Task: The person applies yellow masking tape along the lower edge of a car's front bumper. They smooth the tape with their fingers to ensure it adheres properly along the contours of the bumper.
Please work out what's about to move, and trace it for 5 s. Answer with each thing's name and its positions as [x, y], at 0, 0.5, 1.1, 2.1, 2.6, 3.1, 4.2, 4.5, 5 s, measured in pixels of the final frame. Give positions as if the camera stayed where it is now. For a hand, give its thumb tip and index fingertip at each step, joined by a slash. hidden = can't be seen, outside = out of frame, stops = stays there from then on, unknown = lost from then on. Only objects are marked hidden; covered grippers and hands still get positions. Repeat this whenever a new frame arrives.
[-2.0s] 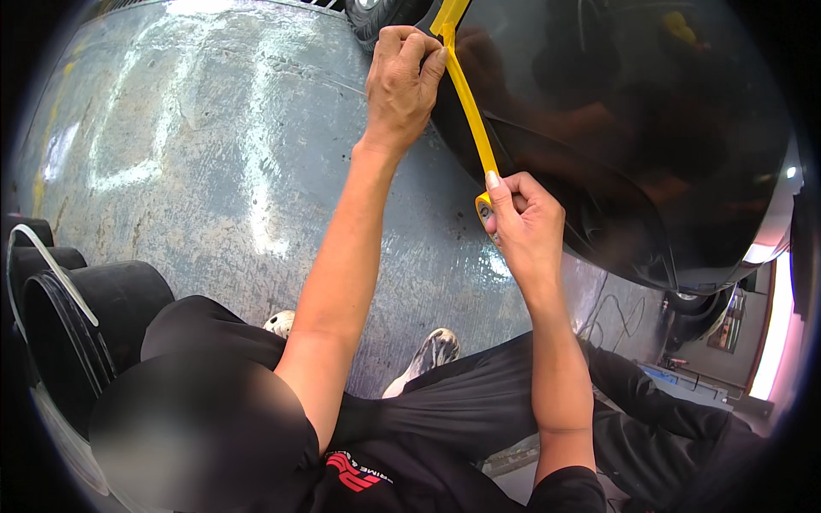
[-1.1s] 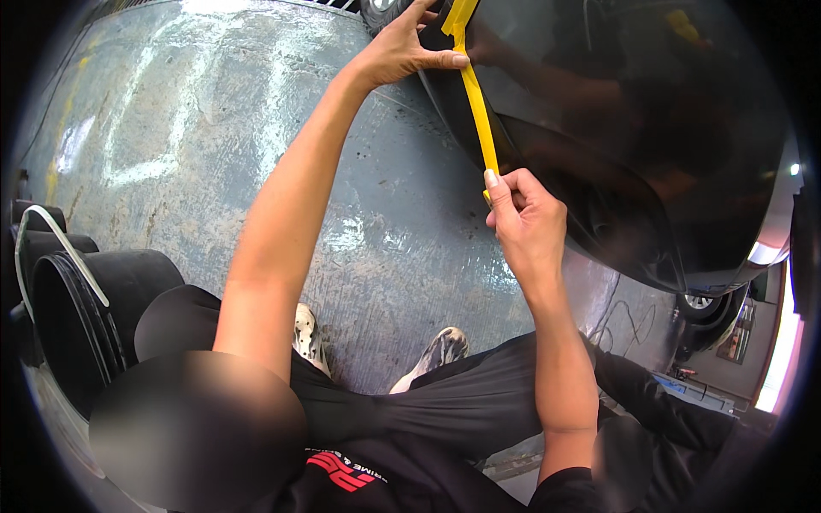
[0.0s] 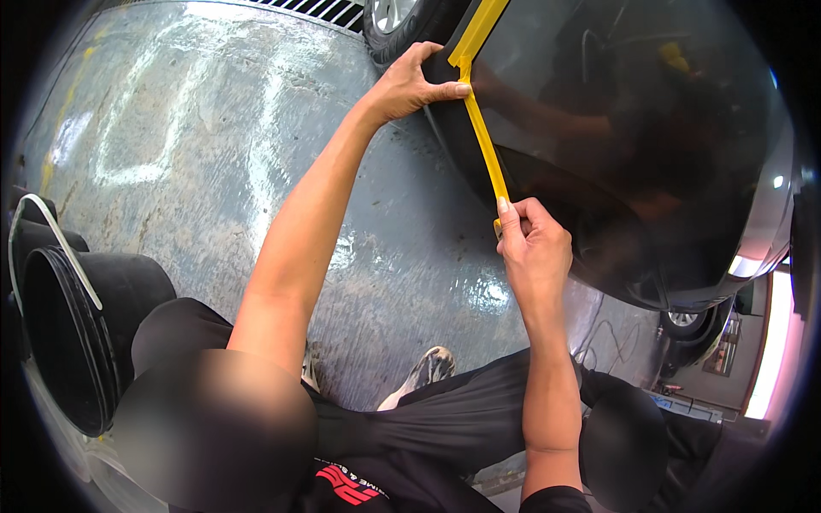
roll of yellow masking tape: [502, 232] [510, 242] [502, 231] [484, 262] [500, 253] [497, 243] [476, 234] [481, 239] [485, 236]
left hand: [472, 97]/[433, 46] [474, 93]/[427, 41] [473, 110]/[423, 76] [493, 151]/[463, 53] [495, 175]/[492, 169] [436, 75]/[429, 73] [454, 62]/[421, 42] [455, 65]/[415, 34] [477, 153]/[458, 35]
right hand: [503, 201]/[507, 222] [513, 192]/[512, 215] [508, 187]/[507, 207] [470, 226]/[470, 237] [506, 208]/[499, 224] [488, 212]/[482, 219] [480, 190]/[481, 206] [484, 192]/[486, 207] [496, 186]/[494, 204]

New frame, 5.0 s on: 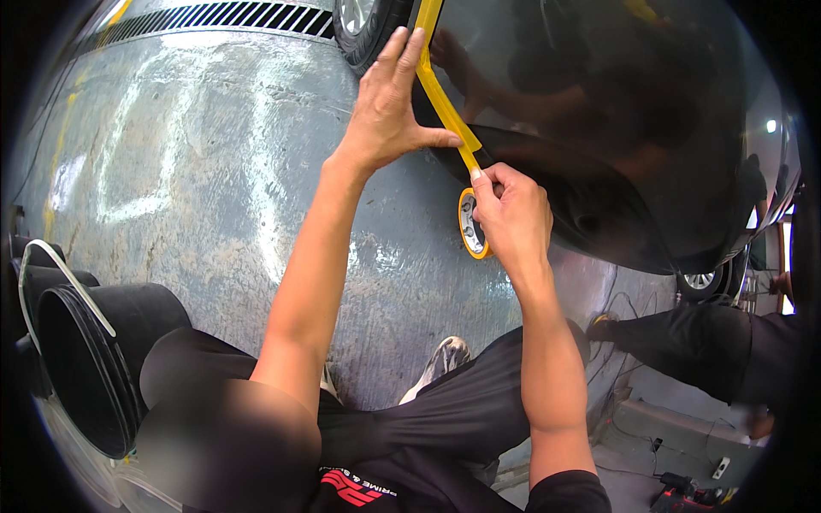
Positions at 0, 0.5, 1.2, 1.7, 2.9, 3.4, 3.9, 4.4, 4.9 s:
roll of yellow masking tape: [475, 223] [411, 304] [561, 370] [590, 364] [649, 235] [634, 217] [623, 214] [620, 215] [619, 226]
left hand: [456, 142]/[414, 28] [460, 144]/[406, 42] [601, 224]/[603, 169] [573, 205]/[573, 178] [476, 138]/[470, 147] [478, 128]/[473, 134] [472, 127]/[463, 134] [503, 158]/[499, 133] [525, 158]/[500, 131]
right hand: [478, 172]/[480, 190] [409, 258]/[415, 270] [545, 365]/[549, 363] [585, 361]/[579, 346] [621, 209]/[629, 209] [614, 159]/[636, 171] [607, 157]/[630, 171] [604, 158]/[628, 173] [604, 164]/[627, 183]

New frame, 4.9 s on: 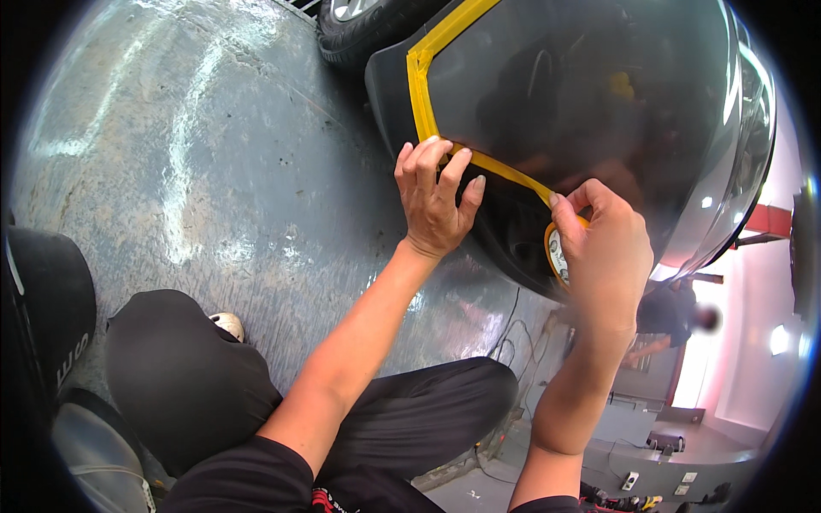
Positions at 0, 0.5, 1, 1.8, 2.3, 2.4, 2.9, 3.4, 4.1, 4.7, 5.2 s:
roll of yellow masking tape: [562, 250] [563, 244] [567, 238] [584, 241] [573, 273] [575, 269] [581, 257] [580, 259] [564, 267] [552, 266] [574, 307]
left hand: [480, 179]/[465, 150] [486, 176]/[470, 147] [492, 185]/[474, 150] [520, 199]/[515, 168] [535, 206]/[539, 181] [534, 206]/[539, 181] [541, 218]/[546, 191] [540, 214]/[546, 191] [541, 214]/[555, 203] [539, 227]/[563, 223] [527, 221]/[555, 214]
right hand: [560, 198]/[574, 216] [565, 195]/[577, 209] [567, 190]/[579, 206] [579, 204]/[589, 218] [575, 224]/[581, 233] [578, 229]/[582, 239] [584, 224]/[583, 234] [581, 231]/[581, 241] [576, 238]/[569, 250] [570, 233]/[559, 246] [572, 290]/[566, 286]

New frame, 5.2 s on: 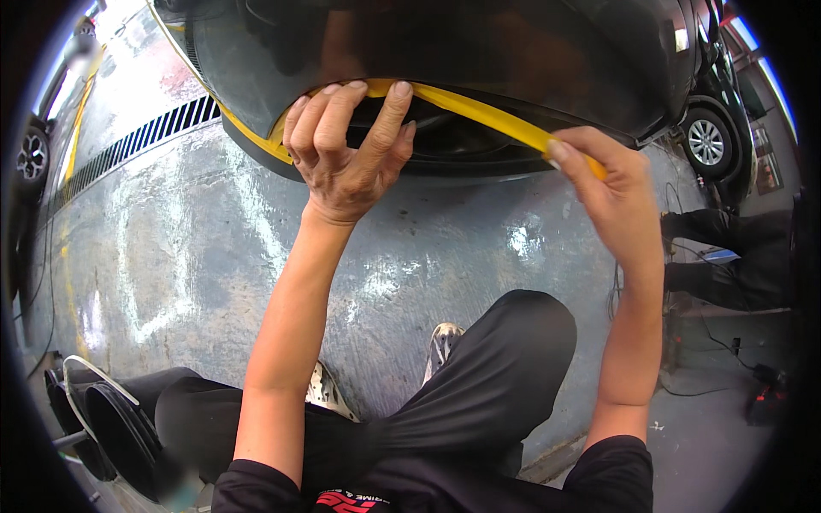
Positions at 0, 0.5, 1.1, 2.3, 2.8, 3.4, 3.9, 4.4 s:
roll of yellow masking tape: [582, 167] [630, 177] [620, 165] [629, 166] [625, 162] [650, 196] [632, 171] [624, 171]
left hand: [406, 119]/[407, 87] [409, 124]/[394, 87] [384, 118]/[370, 81] [537, 163]/[580, 148] [549, 159]/[583, 147] [518, 164]/[556, 144] [532, 169]/[571, 148] [552, 164]/[580, 148]
right hand: [553, 146]/[552, 145] [619, 154]/[619, 159] [611, 132]/[617, 142] [625, 151]/[621, 153] [622, 142]/[620, 148] [641, 174]/[638, 181] [627, 142]/[628, 156] [620, 141]/[623, 155]

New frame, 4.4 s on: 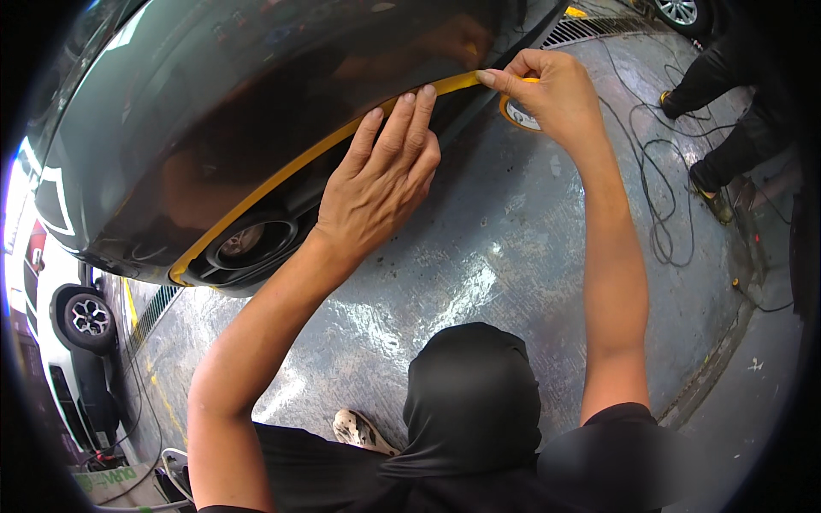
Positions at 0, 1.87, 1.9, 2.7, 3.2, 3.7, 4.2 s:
roll of yellow masking tape: [523, 105] [548, 131] [555, 126] [555, 173] [484, 246] [361, 308] [257, 322]
left hand: [420, 167]/[424, 134] [441, 145]/[457, 97] [450, 149]/[468, 99] [504, 137]/[522, 94] [312, 238]/[294, 196] [277, 314]/[259, 283] [256, 313]/[229, 290]
right hand: [485, 77]/[513, 87] [536, 74]/[535, 88] [541, 77]/[539, 91] [561, 132]/[558, 145] [468, 220]/[473, 228] [340, 307]/[346, 293] [261, 334]/[231, 273]

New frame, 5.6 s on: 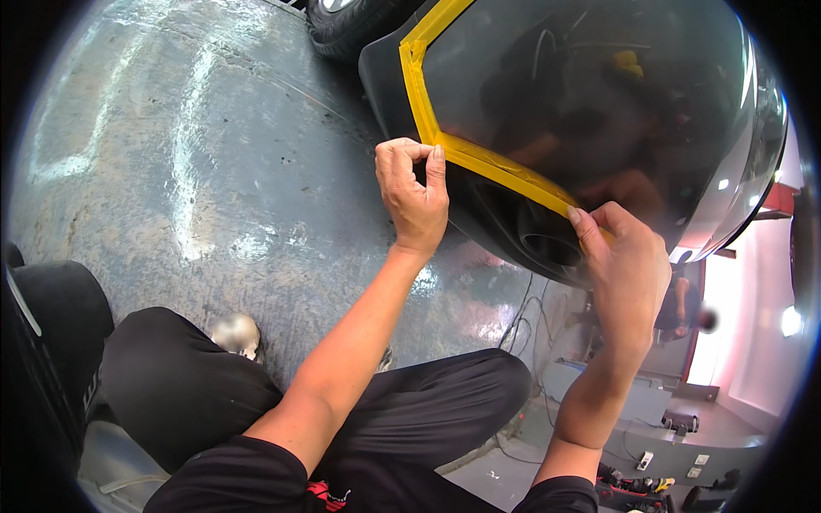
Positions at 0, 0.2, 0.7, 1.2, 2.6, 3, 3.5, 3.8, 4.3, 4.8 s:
roll of yellow masking tape: [598, 241] [598, 241] [590, 243] [590, 242] [584, 240] [580, 239] [585, 272] [588, 260] [587, 257] [491, 321]
left hand: [442, 150]/[430, 156] [444, 151]/[426, 155] [465, 147]/[377, 117] [485, 204]/[451, 149] [520, 226]/[501, 164] [525, 209]/[477, 124] [536, 193]/[490, 72] [536, 197]/[499, 75] [554, 205]/[537, 75] [520, 188]/[465, 63]
right hand: [578, 210]/[595, 231] [576, 208]/[594, 230] [576, 208]/[591, 229] [575, 208]/[592, 227] [571, 204]/[581, 223] [569, 204]/[576, 223] [575, 239]/[581, 248] [580, 229]/[585, 245] [581, 227]/[585, 237] [466, 310]/[474, 306]

